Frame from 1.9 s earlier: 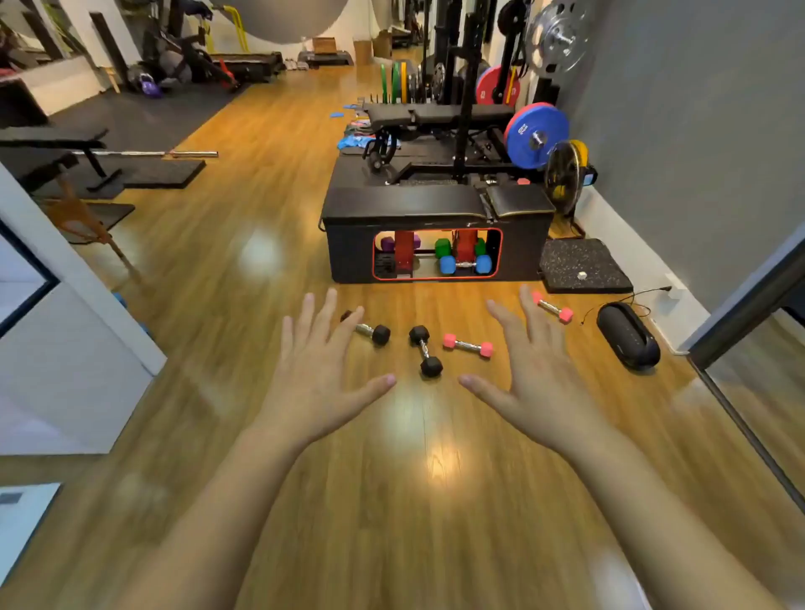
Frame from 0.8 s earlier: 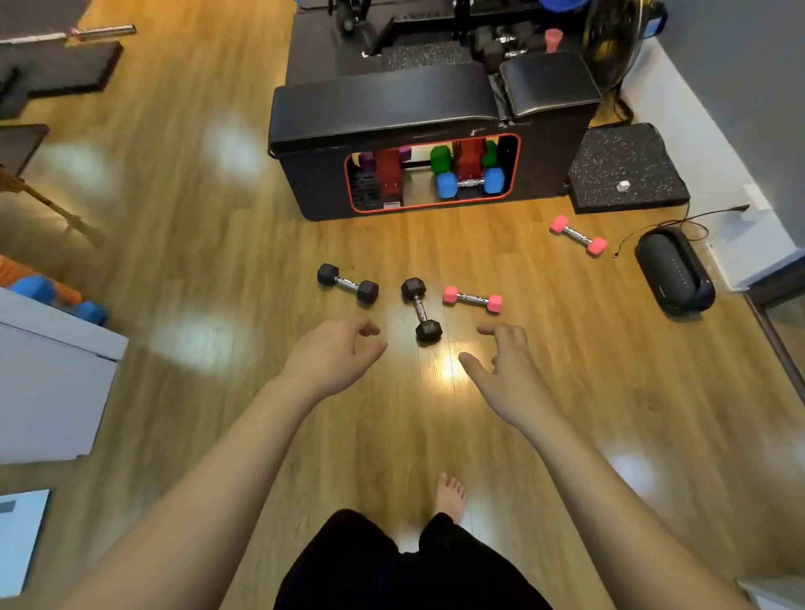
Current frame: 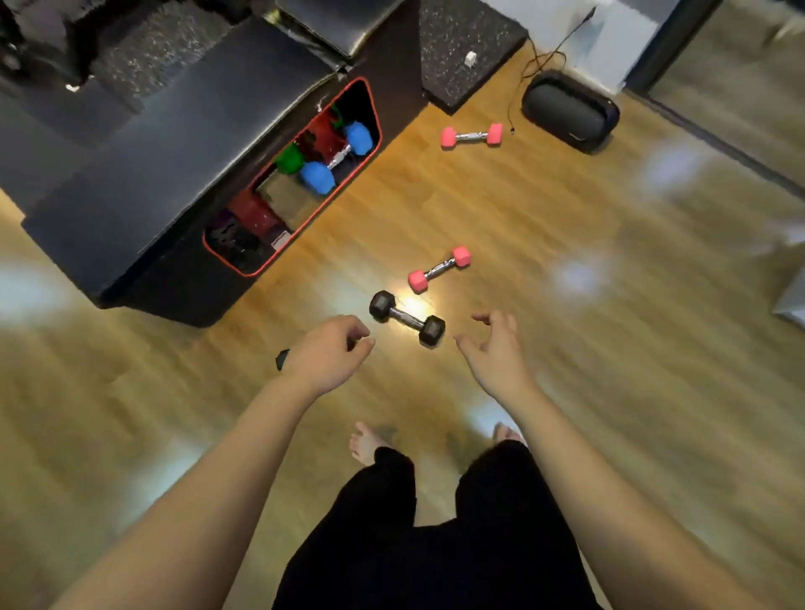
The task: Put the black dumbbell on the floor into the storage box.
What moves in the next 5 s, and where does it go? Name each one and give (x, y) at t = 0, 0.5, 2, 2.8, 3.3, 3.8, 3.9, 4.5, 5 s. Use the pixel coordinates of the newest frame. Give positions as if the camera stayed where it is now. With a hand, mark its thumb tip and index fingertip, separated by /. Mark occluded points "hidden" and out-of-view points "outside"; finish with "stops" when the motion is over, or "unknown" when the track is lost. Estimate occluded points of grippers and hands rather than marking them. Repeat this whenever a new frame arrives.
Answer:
black hex dumbbell: (406, 318) (406, 318) (407, 317) (326, 239) (273, 239) (270, 226) (268, 225) (268, 227) (275, 224)
left hand: (370, 339)/(367, 337) (364, 301)/(361, 297) (391, 313)/(384, 290) (310, 249)/(288, 237) (261, 250)/(234, 251) (260, 239)/(234, 243) (259, 238)/(233, 241) (267, 241)/(235, 237) (264, 245)/(242, 245)
right hand: (458, 333)/(472, 319) (434, 314)/(446, 303) (416, 326)/(439, 324) (342, 241)/(353, 224) (286, 231)/(292, 212) (281, 216)/(287, 196) (279, 215)/(285, 196) (281, 222)/(288, 195) (280, 232)/(285, 207)

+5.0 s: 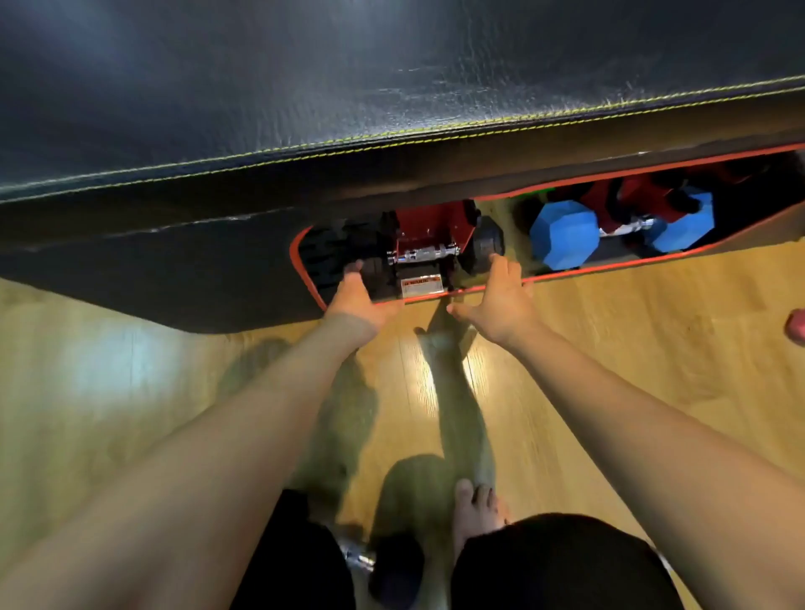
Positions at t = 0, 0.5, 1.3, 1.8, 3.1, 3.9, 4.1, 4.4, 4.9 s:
black hex dumbbell: (362, 558) (362, 558) (334, 557) (336, 554) (469, 254) (438, 204) (437, 204) (438, 203) (449, 205)
left hand: (400, 302)/(360, 267) (267, 584)/(268, 533) (291, 571)/(276, 507) (301, 551)/(275, 507) (417, 259)/(348, 225) (394, 201)/(359, 195) (421, 216)/(357, 212) (416, 218)/(359, 227) (417, 226)/(359, 229)
right hand: (450, 305)/(493, 260) (389, 582)/(438, 519) (361, 600)/(415, 559) (362, 583)/(416, 555) (526, 259)/(586, 204) (480, 194)/(510, 170) (466, 202)/(516, 184) (466, 203)/(516, 183) (479, 211)/(533, 187)

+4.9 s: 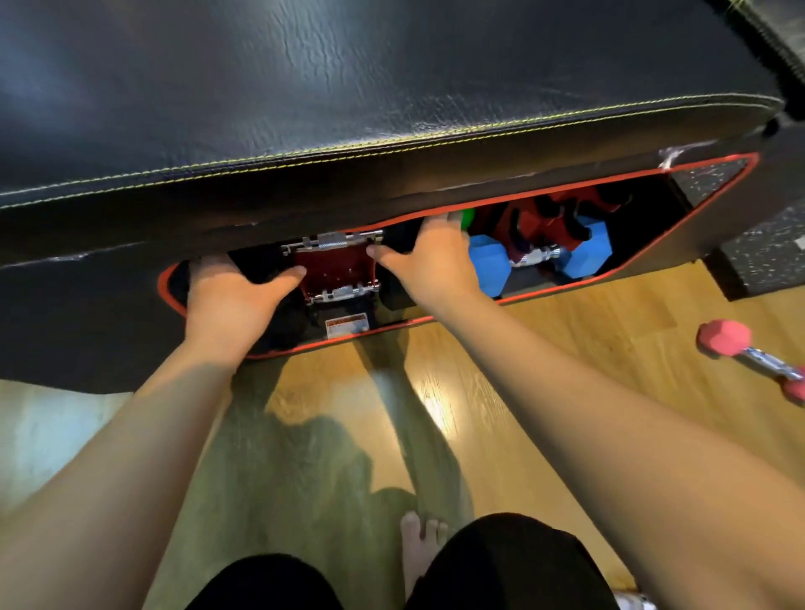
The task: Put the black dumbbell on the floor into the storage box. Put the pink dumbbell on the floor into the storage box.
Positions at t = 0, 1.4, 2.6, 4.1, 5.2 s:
pink dumbbell: (635, 601) (635, 601) (635, 601) (640, 441) (541, 229)

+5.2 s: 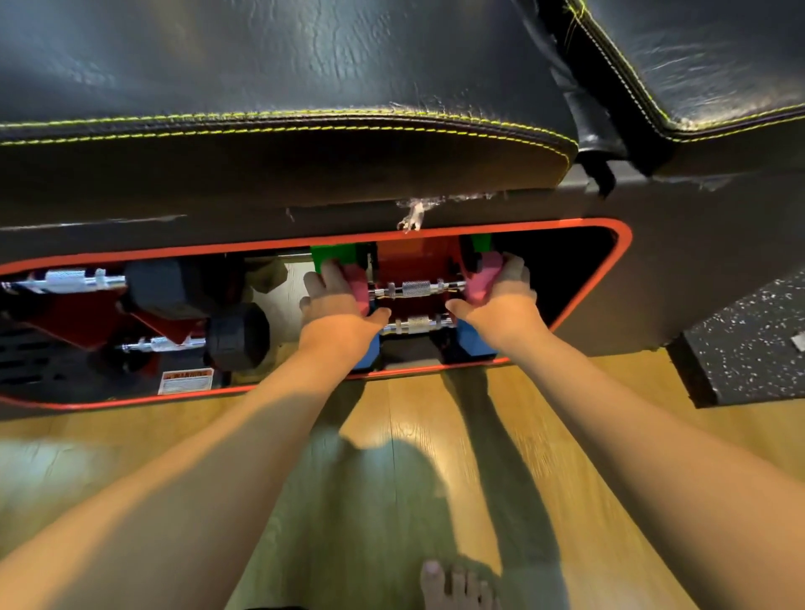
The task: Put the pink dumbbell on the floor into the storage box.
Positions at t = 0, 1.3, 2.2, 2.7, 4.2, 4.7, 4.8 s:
pink dumbbell: hidden (762, 512) (698, 508) (480, 478) (420, 250) (425, 243) (425, 242)
left hand: (389, 309)/(341, 311) (696, 494)/(703, 464) (640, 496)/(660, 462) (418, 500)/(434, 458) (350, 265)/(318, 247) (396, 263)/(353, 310) (393, 262)/(351, 307)
right hand: (447, 302)/(505, 265) outside (766, 543)/(781, 535) (527, 507)/(547, 483) (488, 252)/(523, 252) (461, 264)/(506, 303) (461, 264)/(508, 300)

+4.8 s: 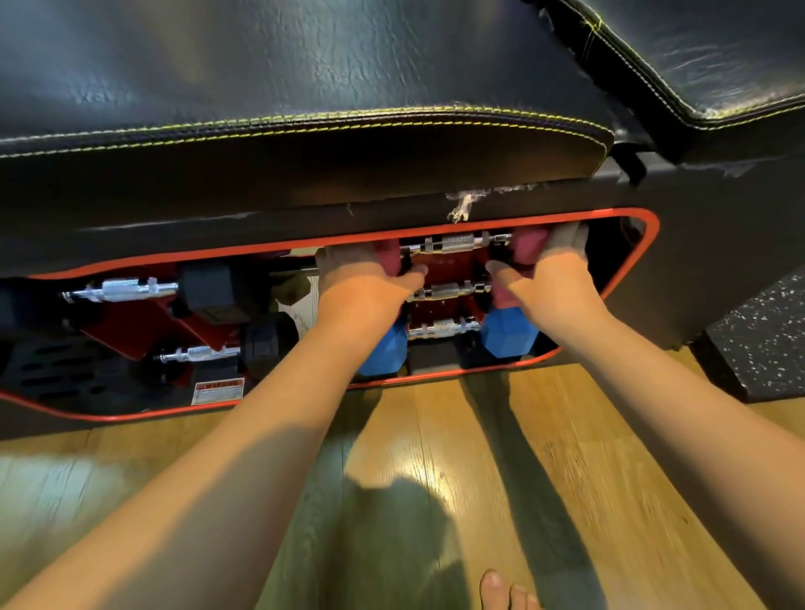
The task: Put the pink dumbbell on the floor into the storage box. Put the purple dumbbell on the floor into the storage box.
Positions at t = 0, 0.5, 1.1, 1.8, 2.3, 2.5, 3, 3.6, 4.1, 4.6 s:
pink dumbbell: (455, 243) (446, 275) (446, 275) (446, 275) (446, 275) (446, 275) (446, 275) hidden hidden hidden
left hand: (426, 263)/(387, 307) (410, 306)/(360, 282) unknown
right hand: (489, 263)/(538, 295) (568, 298)/(587, 270) unknown

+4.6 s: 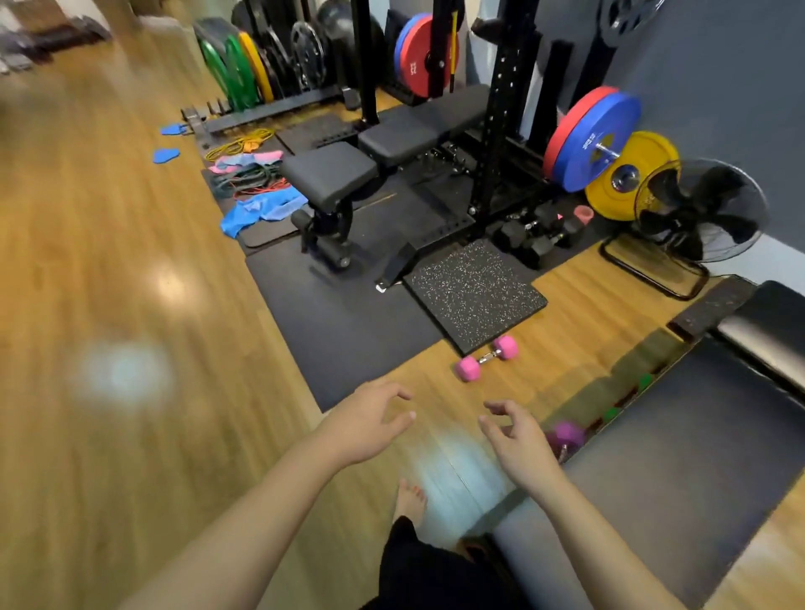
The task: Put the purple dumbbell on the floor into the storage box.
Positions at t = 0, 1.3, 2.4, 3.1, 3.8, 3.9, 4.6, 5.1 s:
left hand: (415, 415)/(413, 400) (460, 204)/(468, 208) (513, 205)/(519, 214) (531, 239)/(534, 247) (519, 317)/(527, 323) (516, 325)/(526, 331) (501, 347)/(519, 355) (502, 344)/(520, 354)
right hand: (482, 418)/(483, 409) (476, 251)/(489, 258) (505, 238)/(510, 252) (515, 278)/(514, 287) (497, 335)/(492, 348) (497, 339)/(490, 353) (477, 359)/(471, 377) (481, 358)/(476, 376)

